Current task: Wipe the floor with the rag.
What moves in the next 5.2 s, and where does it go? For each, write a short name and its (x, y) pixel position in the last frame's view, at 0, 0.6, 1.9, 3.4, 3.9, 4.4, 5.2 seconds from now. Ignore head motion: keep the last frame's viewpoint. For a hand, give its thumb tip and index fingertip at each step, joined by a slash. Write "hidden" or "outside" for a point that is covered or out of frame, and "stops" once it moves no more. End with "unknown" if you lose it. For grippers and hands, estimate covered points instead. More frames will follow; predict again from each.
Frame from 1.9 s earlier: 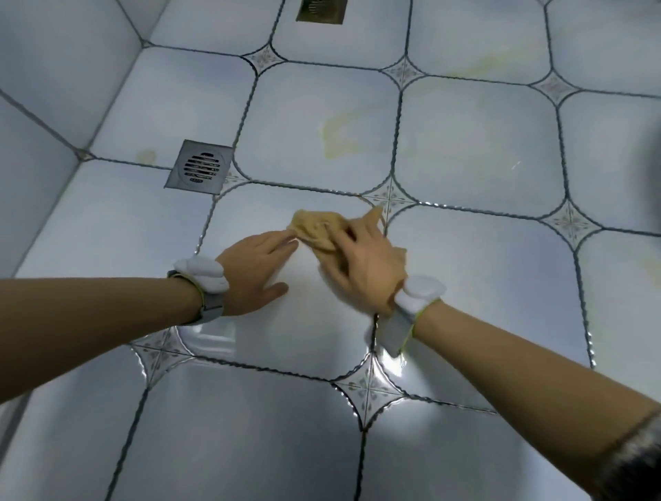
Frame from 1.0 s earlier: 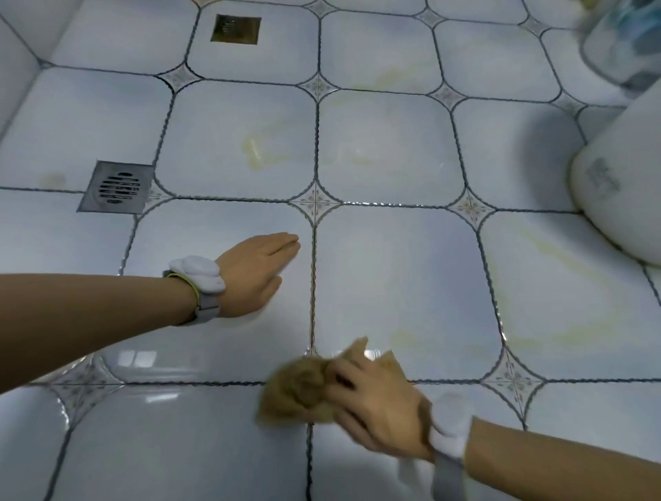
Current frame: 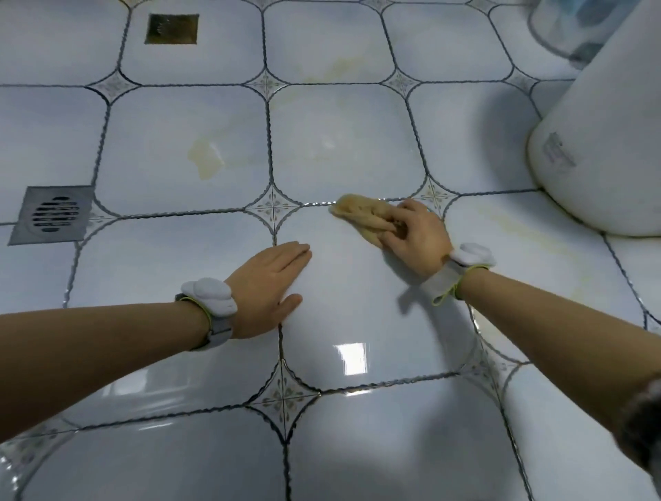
yellow rag: (367, 216) (387, 241) (423, 243) (457, 331) (591, 291) (496, 202) (477, 302)
left hand: (300, 290)/(308, 245) (333, 291)/(338, 247) (325, 281)/(324, 245) (405, 286)/(407, 260) (409, 283)/(416, 256) (396, 266)/(394, 229) (393, 285)/(398, 244)
right hand: (384, 234)/(382, 225) (414, 254)/(406, 243) (428, 264)/(436, 260) (472, 369)/(479, 362) (585, 313)/(591, 319) (492, 217)/(498, 222) (487, 328)/(493, 323)

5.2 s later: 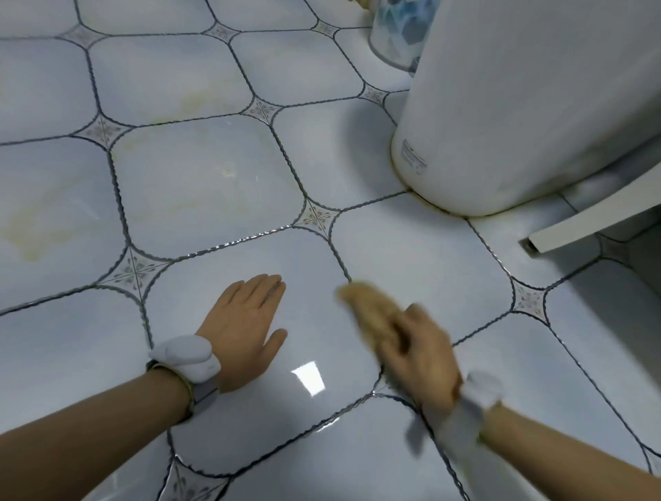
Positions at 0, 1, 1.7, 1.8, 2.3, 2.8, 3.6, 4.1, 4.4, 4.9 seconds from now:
yellow rag: (373, 314) (312, 287) (208, 296) (224, 263) (234, 291) (217, 464) (104, 354) outside (338, 276) (450, 259)
left hand: (286, 325)/(283, 277) (216, 371)/(213, 295) (98, 424)/(106, 330) (96, 424)/(108, 331) (98, 426)/(109, 332) (89, 422)/(100, 352) outside (55, 377)/(17, 404) (157, 361)/(166, 322) (272, 367)/(265, 280)
right hand: (387, 337)/(391, 330) (328, 303)/(333, 299) (229, 303)/(230, 299) (240, 279)/(241, 271) (256, 300)/(249, 289) (259, 464)/(252, 456) (133, 367)/(129, 349) outside/(173, 498) (347, 298)/(355, 294) (456, 279)/(463, 275)

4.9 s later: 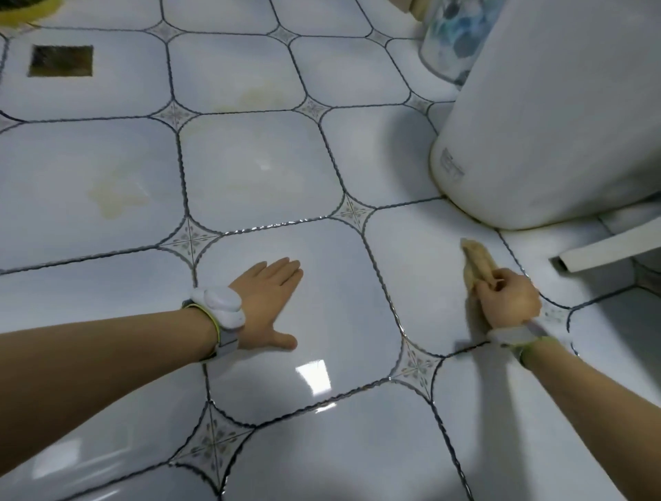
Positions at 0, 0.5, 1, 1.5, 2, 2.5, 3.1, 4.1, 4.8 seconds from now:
yellow rag: (478, 268) (314, 324) (239, 309) (362, 237) (492, 269) (320, 314) (120, 424) hidden (76, 364)
left hand: (303, 339)/(304, 262) (290, 318)/(292, 252) (196, 294)/(221, 262) (235, 303)/(239, 258) (284, 336)/(289, 261) (218, 341)/(220, 270) outside outside outside
right hand: (482, 287)/(489, 284) (333, 348)/(334, 338) (253, 333)/(256, 325) (368, 256)/(373, 252) (495, 277)/(501, 276) (338, 334)/(339, 325) (154, 438)/(149, 427) outside (110, 369)/(97, 355)

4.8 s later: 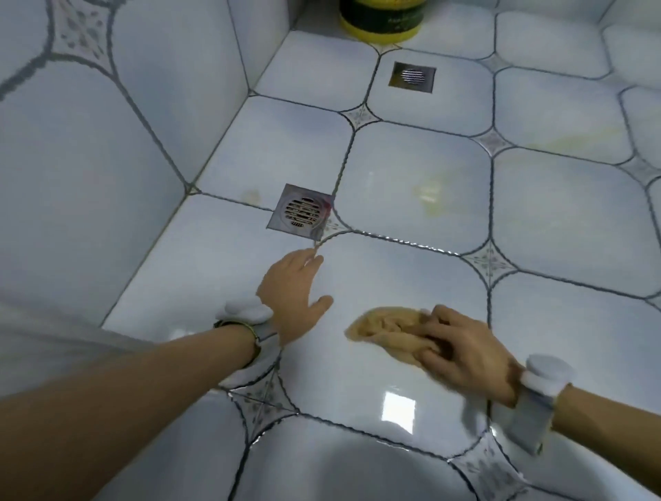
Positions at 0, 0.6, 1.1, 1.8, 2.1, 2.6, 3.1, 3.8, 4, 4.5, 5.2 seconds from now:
yellow rag: (393, 332) (650, 345) outside (656, 302) (652, 177) outside outside outside outside (614, 257) (552, 254)
left hand: (332, 291)/(321, 251) (592, 339)/(594, 271) (603, 339)/(588, 282) (651, 270)/(629, 260) (640, 227)/(624, 211) (656, 225)/(649, 202) outside (650, 234)/(635, 212) (648, 231)/(633, 215) (573, 192)/(565, 170) (527, 212)/(518, 189)
right hand: (420, 351)/(410, 333) outside outside outside outside outside outside outside outside (642, 299)/(636, 267) (586, 269)/(570, 260)

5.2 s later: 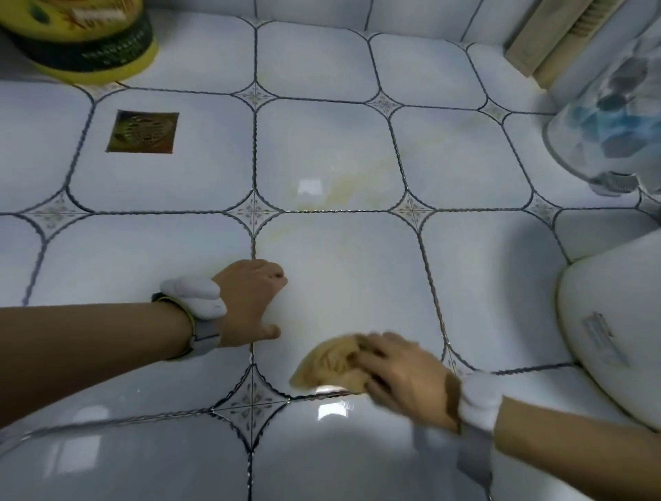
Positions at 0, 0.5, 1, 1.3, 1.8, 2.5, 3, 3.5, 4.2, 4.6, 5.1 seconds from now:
yellow rag: (334, 365) (328, 321) (323, 200) (244, 343) (288, 381) (394, 331) (363, 313) (474, 249) (423, 295) (329, 231) (237, 300)
left hand: (291, 324)/(287, 283) (283, 312)/(276, 272) (266, 285)/(254, 245) (211, 279)/(199, 241) (260, 274)/(258, 242) (321, 314)/(318, 247) (319, 308)/(313, 255) (329, 299)/(319, 249) (344, 312)/(344, 262) (178, 340)/(189, 268) (103, 412)/(73, 322)
right hand: (366, 379)/(354, 367) (358, 345)/(346, 330) (336, 216)/(340, 215) (277, 349)/(258, 337) (320, 396)/(311, 387) (424, 355)/(414, 340) (384, 340)/(383, 332) (476, 262)/(481, 264) (436, 322)/(435, 311) (345, 244)/(350, 239) (260, 314)/(255, 303)

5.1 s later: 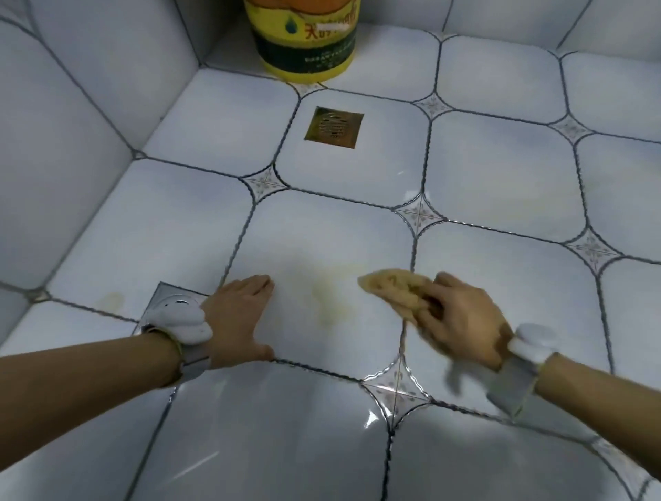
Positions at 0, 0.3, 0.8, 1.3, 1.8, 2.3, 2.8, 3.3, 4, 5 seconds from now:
yellow rag: (399, 291) (354, 294) (344, 204) (348, 214) (296, 323) (228, 324) (317, 289) (395, 226) (356, 231) (258, 275)
left hand: (286, 350)/(273, 271) (283, 343)/(271, 280) (268, 293)/(264, 258) (275, 302)/(274, 261) (246, 309)/(241, 245) (199, 255)/(205, 225) (282, 269)/(284, 232) (303, 304)/(298, 242) (266, 288)/(255, 241) (195, 281)/(207, 264)
right hand: (420, 311)/(415, 299) (378, 319)/(373, 309) (354, 219)/(359, 217) (360, 225)/(363, 220) (321, 335)/(300, 312) (248, 332)/(244, 320) (341, 309)/(332, 294) (407, 245)/(410, 238) (367, 250)/(369, 245) (281, 285)/(271, 271)

